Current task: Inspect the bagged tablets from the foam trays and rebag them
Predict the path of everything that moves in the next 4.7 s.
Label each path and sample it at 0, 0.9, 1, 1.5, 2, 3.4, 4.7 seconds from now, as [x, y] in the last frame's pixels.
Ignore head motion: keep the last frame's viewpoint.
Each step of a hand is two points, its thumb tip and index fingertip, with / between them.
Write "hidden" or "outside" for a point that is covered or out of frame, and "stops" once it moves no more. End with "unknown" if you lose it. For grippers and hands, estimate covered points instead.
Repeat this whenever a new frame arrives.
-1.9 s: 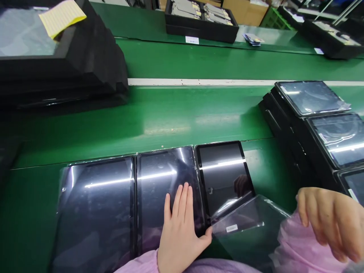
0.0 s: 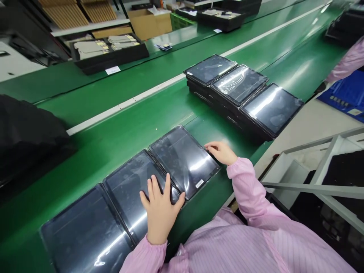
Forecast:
black tablet: [184, 161] [184, 158] [185, 158] [164, 169] [152, 172] [153, 189] hidden
clear plastic sleeve with label: [184, 161] [184, 158] [185, 158] [162, 169] [152, 172] [153, 189] hidden
left hand: [177, 190]/[166, 176] [176, 191]/[168, 176] [176, 189]/[166, 175] [151, 188]/[160, 185] [148, 199]/[150, 199] [139, 206]/[145, 206] unknown
right hand: [207, 148]/[201, 150] [201, 159]/[197, 150] [200, 159]/[196, 149] [184, 184]/[177, 172] [194, 173]/[183, 180] [173, 195]/[176, 196] outside

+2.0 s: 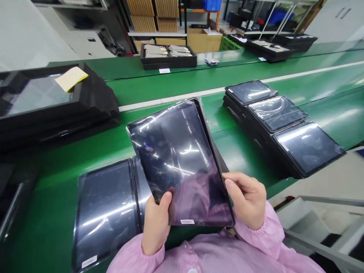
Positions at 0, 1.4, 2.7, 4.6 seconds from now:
black tablet: [182, 165] [178, 181] hidden [94, 203]
clear plastic sleeve with label: [181, 165] [178, 180] hidden [93, 204]
yellow sticker sheet: [71, 78] [71, 78] [90, 76] [177, 171]
right hand: [224, 180]/[216, 182] [203, 193]/[205, 194] [88, 86]/[96, 86] [177, 156]/[180, 156]

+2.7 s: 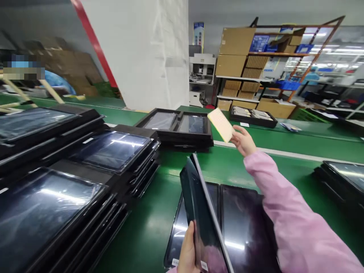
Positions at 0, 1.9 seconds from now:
yellow sticker sheet: [221, 124] [247, 224]
right hand: [228, 132]/[227, 131] [260, 208]/[262, 210]

